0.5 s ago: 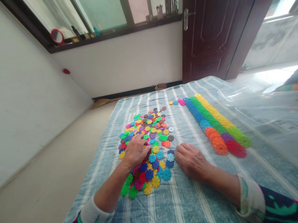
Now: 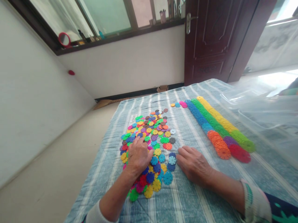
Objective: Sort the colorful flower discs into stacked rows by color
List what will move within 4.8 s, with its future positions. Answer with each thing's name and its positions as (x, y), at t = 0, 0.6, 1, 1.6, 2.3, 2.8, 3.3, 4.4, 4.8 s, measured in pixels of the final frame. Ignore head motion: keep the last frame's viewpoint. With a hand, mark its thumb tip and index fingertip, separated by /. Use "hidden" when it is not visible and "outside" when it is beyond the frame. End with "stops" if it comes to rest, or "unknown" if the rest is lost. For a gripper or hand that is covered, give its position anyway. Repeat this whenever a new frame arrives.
pink flower disc: hidden hidden (147, 139) (147, 139) (147, 140) (147, 140) (152, 140) (176, 147) (181, 109)
left hand: (151, 150)/(148, 149) (148, 146)/(148, 149) (145, 139)/(145, 142) (142, 137)/(142, 140) (146, 140)/(146, 141) (145, 140)/(147, 140) (153, 142)/(153, 144) (175, 147)/(176, 147) (180, 110)/(180, 110)
right hand: (178, 160)/(181, 165) (178, 160)/(181, 165) (179, 160)/(181, 165) (178, 160)/(180, 165) (179, 161)/(181, 165) (178, 161)/(180, 165) (178, 160)/(180, 164) (178, 151)/(178, 154) (177, 153)/(178, 159)

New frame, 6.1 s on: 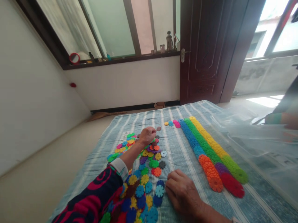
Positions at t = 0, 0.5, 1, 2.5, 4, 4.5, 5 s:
pink flower disc: hidden (118, 150) (118, 150) (119, 150) (122, 149) (162, 132) (178, 123)
left hand: (154, 134)/(156, 136) (139, 162)/(145, 160) (130, 160)/(131, 162) (124, 154)/(125, 153) (129, 151)/(125, 151) (163, 134)/(161, 133) (177, 127)/(178, 126)

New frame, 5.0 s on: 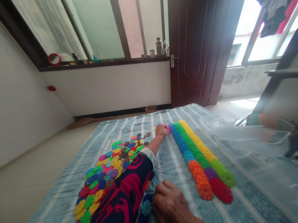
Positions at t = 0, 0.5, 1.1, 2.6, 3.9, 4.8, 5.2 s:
pink flower disc: hidden hidden hidden (107, 178) (147, 144) (169, 132) (168, 135)
left hand: (168, 132)/(169, 131) (163, 133)/(161, 132) (106, 160)/(103, 161) (108, 180)/(109, 177) (148, 146)/(148, 145) (165, 135)/(167, 132) (166, 139)/(164, 138)
right hand: (155, 202)/(159, 209) (157, 203)/(158, 215) (156, 207)/(159, 219) (157, 207)/(159, 219) (156, 203)/(158, 213) (155, 202)/(158, 210) (157, 204)/(158, 216)

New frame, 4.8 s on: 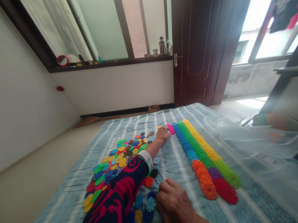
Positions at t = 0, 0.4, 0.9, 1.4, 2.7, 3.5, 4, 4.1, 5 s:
pink flower disc: hidden hidden hidden hidden (138, 138) (172, 136) stops
left hand: (168, 134)/(169, 131) (168, 138)/(167, 137) (135, 157)/(133, 157) (129, 146)/(126, 145) (141, 137)/(140, 137) (164, 130)/(165, 129) (114, 167)/(120, 164) (115, 168)/(121, 165) (119, 172)/(126, 167)
right hand: (159, 199)/(161, 207) (160, 201)/(161, 213) (159, 204)/(161, 216) (160, 203)/(161, 214) (159, 200)/(161, 211) (160, 200)/(162, 211) (161, 205)/(162, 216) stops

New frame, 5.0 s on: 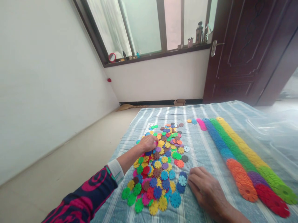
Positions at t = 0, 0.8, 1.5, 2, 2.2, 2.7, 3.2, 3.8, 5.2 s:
pink flower disc: (156, 143) (186, 132) (204, 128) stops
pink flower disc: hidden hidden hidden hidden hidden hidden (142, 149) (141, 144) (193, 129)
left hand: (154, 146)/(158, 144) (184, 132)/(185, 132) (194, 124)/(196, 123) (144, 139)/(145, 139) (144, 142)/(144, 143) (149, 142)/(149, 141) (142, 148)/(141, 148) (141, 145)/(140, 146) (192, 132)/(189, 131)

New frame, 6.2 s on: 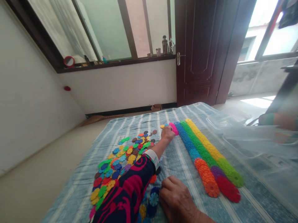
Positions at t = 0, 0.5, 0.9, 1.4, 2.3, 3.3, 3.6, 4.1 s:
pink flower disc: hidden hidden hidden hidden hidden outside outside (109, 212)
left hand: (173, 134)/(173, 132) (128, 152)/(129, 153) (101, 188)/(100, 187) (119, 170)/(122, 166) (97, 222)/(92, 221) outside outside (112, 209)/(109, 210)
right hand: (162, 195)/(164, 203) (163, 198)/(166, 210) (164, 203)/(167, 213) stops

